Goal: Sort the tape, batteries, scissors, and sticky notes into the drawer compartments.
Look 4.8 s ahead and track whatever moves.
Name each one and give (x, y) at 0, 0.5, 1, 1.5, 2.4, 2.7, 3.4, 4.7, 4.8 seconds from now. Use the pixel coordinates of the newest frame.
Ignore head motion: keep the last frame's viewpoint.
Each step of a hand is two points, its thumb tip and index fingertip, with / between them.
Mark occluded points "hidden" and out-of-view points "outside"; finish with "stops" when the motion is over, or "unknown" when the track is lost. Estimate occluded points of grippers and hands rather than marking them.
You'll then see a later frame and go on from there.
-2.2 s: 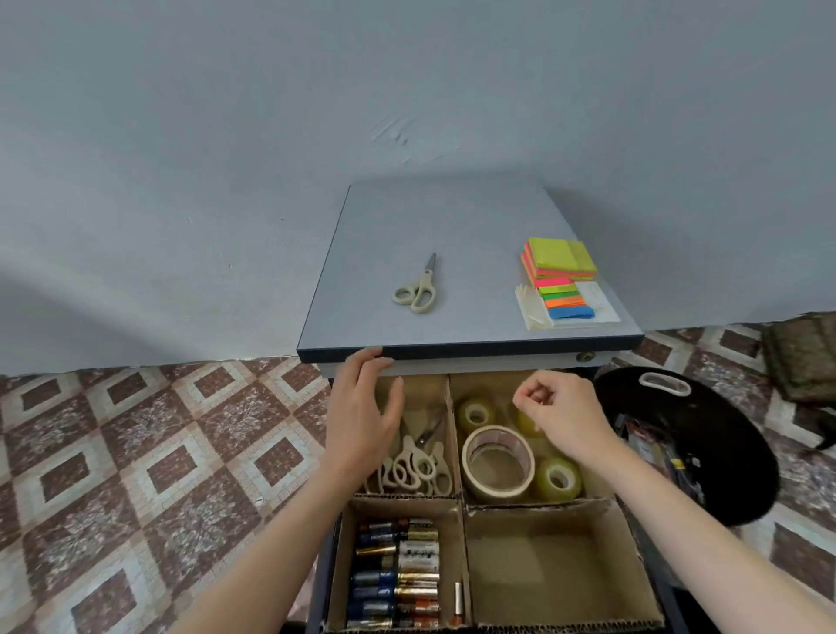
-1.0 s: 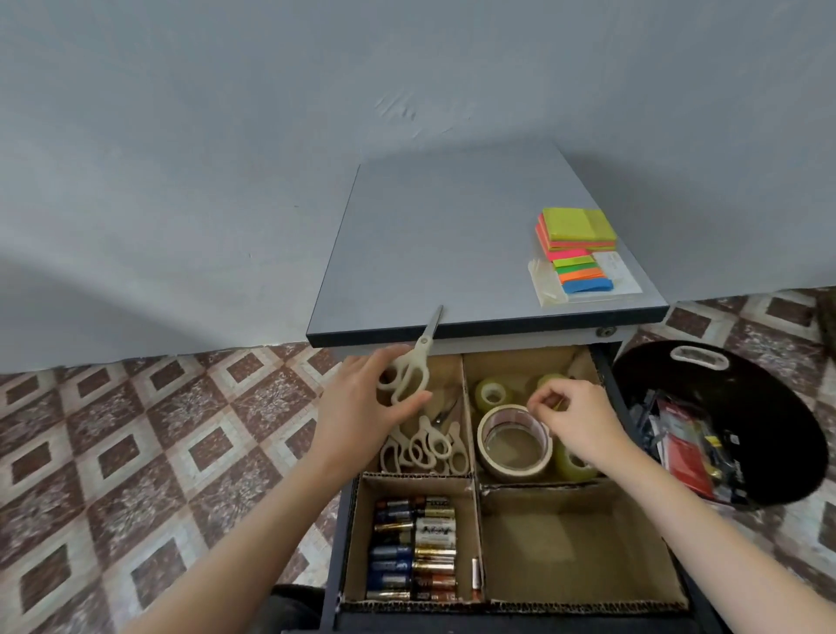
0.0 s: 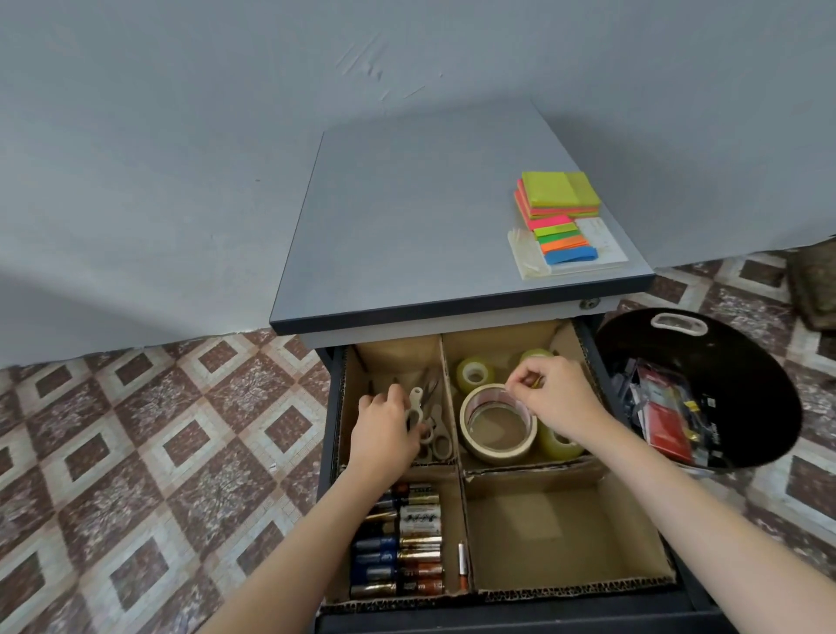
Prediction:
blue sticky note strip: (571, 255) (571, 255) (571, 255) (571, 255) (563, 261) (564, 260) (562, 257) (655, 269) (656, 272)
left hand: (425, 413)/(406, 392) (433, 324)/(434, 332) (473, 268)/(460, 248) (475, 270)/(459, 248) (477, 270)/(461, 247) (477, 270)/(462, 248) (477, 270)/(460, 248) (571, 233)/(556, 227) (570, 238)/(559, 230)
right hand: (507, 385)/(505, 392) (513, 376)/(510, 386) (538, 311)/(533, 316) (567, 236)/(563, 239) (567, 266)/(566, 256) (568, 269)/(568, 258) (568, 254)/(561, 250) (656, 273)/(648, 259) (656, 275)/(648, 261)

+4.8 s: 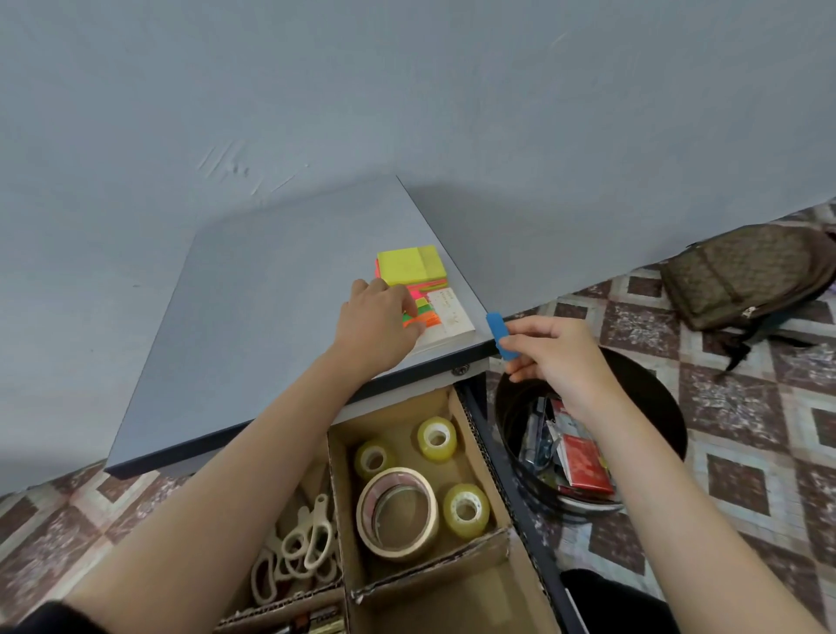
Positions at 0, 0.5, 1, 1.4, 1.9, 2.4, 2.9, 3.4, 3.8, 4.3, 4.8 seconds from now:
blue sticky note strip: (500, 335) (498, 338) (490, 344) (488, 344) (489, 345) (487, 345) (486, 345) (471, 366) (439, 469) (398, 499) (411, 490)
orange sticky note strip: (426, 319) (426, 319) (426, 319) (427, 326) (431, 327) (431, 327) (432, 327) (418, 367) (421, 619) outside outside
left hand: (421, 314)/(414, 305) (421, 309)/(420, 305) (415, 316)/(424, 308) (421, 315)/(425, 306) (422, 321)/(423, 304) (424, 322)/(427, 312) (424, 322)/(428, 306) (420, 362)/(417, 351) (421, 621)/(432, 605) outside outside
right hand: (500, 338)/(495, 324) (499, 341)/(491, 325) (492, 346)/(485, 330) (490, 346)/(483, 329) (490, 347)/(484, 331) (489, 349)/(483, 330) (489, 350)/(483, 332) (473, 367)/(468, 356) (445, 471)/(436, 458) (408, 497)/(396, 489) (422, 486)/(411, 481)

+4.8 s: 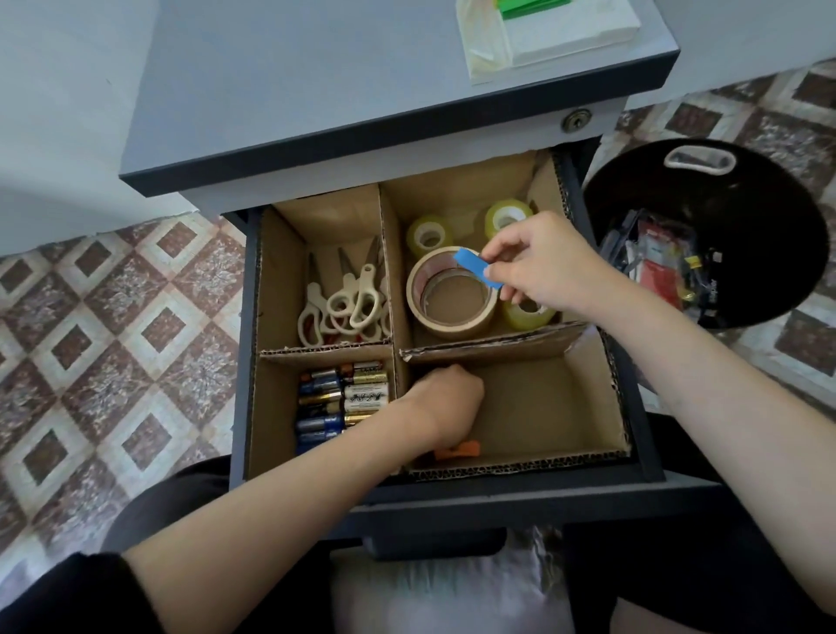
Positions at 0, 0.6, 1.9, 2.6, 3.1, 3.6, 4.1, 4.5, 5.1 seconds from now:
blue sticky note strip: (477, 267) (482, 263) (487, 259) (483, 290) (444, 425) (440, 434) stops
left hand: (450, 414)/(460, 415) (457, 412)/(478, 422) (458, 411)/(475, 431) (392, 370)/(409, 348) (387, 373)/(395, 321) (392, 377)/(399, 324) (396, 376)/(401, 326) (395, 377)/(401, 328) (396, 376)/(403, 332)
right hand: (487, 269)/(476, 259) (492, 263)/(479, 255) (495, 259)/(484, 250) (488, 298)/(476, 284) (455, 421)/(448, 420) (455, 422)/(437, 424) (451, 420)/(422, 428) (466, 409)/(450, 413) (456, 413)/(437, 419)

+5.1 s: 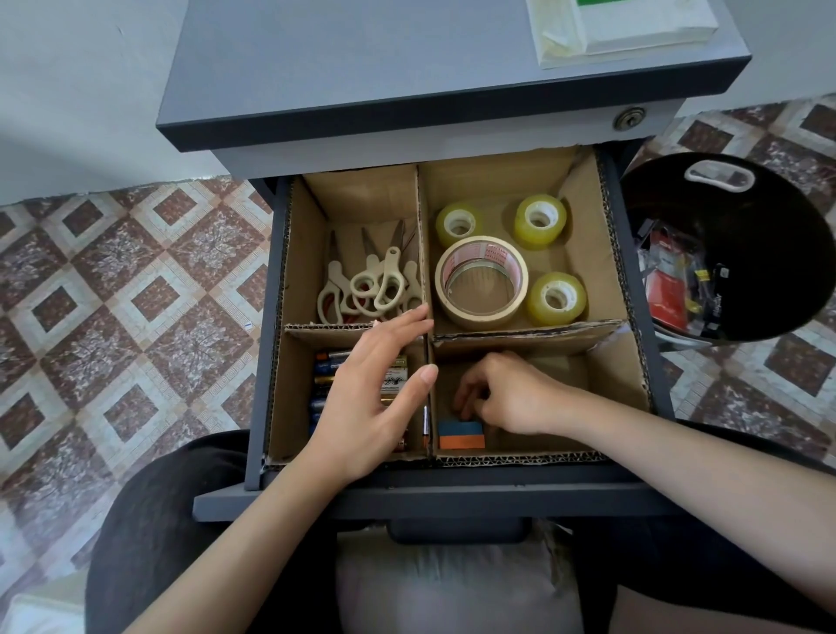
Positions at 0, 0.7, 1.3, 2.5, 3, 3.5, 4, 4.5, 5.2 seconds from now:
green sticky note strip: outside outside outside outside outside outside outside (618, 21) (619, 23)
left hand: (431, 359)/(435, 316) (432, 361)/(439, 319) (430, 358)/(437, 316) (433, 354)/(434, 301) (505, 136)/(516, 106) outside outside outside (617, 17)/(611, 2)
right hand: (474, 403)/(453, 408) (478, 397)/(460, 402) (490, 399)/(482, 409) (555, 356)/(548, 363) (666, 87)/(665, 90) outside (730, 35)/(717, 39) (700, 32)/(695, 34) outside

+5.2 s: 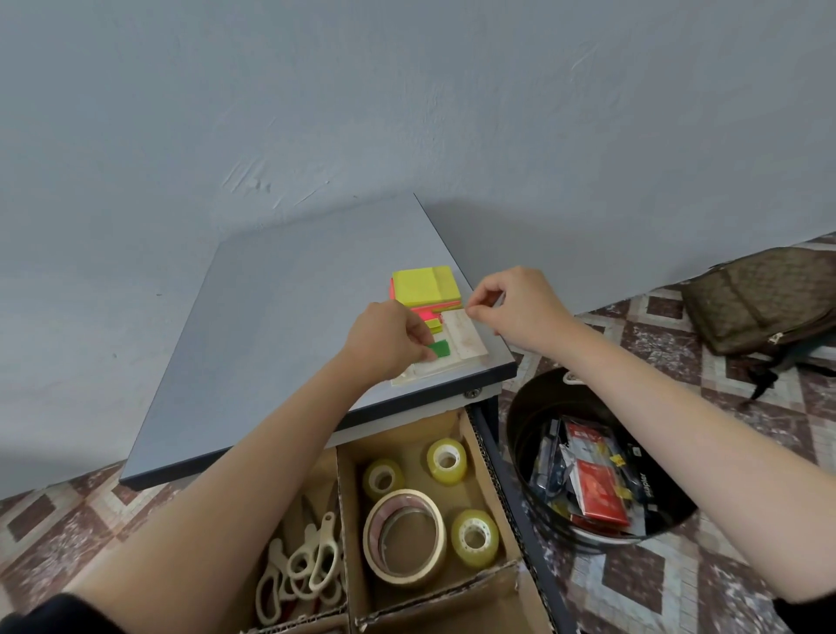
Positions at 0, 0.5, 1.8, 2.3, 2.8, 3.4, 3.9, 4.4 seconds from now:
green sticky note strip: (439, 349) (362, 351) (368, 355) stops
yellow sticky note strip: (434, 325) (420, 331) (413, 343) (414, 346) (408, 353) stops
loose yellow sticky note: hidden hidden hidden hidden (421, 334) (426, 314) (425, 319) (428, 348)
left hand: (434, 349)/(430, 340) (362, 356)/(357, 352) stops
right hand: (467, 305)/(466, 311) (420, 315)/(410, 316) (434, 332)/(422, 338) (439, 338)/(432, 332) (435, 329)/(418, 336) (443, 317)/(443, 318) (433, 312)/(420, 309) (427, 346)/(412, 345)

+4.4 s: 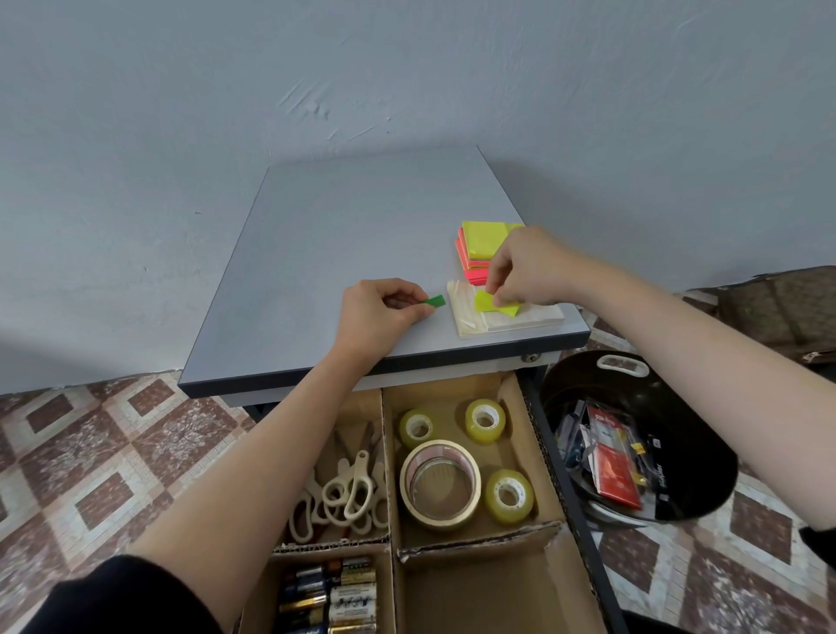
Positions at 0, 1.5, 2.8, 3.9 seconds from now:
green sticky note strip: (435, 301) (432, 300) (463, 633) outside
yellow sticky note strip: (494, 305) (487, 301) (478, 472) (480, 471)
left hand: (430, 301)/(428, 294) (428, 300)/(427, 293) (448, 623)/(460, 617) (428, 585)/(441, 583)
right hand: (497, 302)/(483, 298) (503, 288)/(483, 292) (461, 464)/(454, 453) (462, 461)/(455, 453)

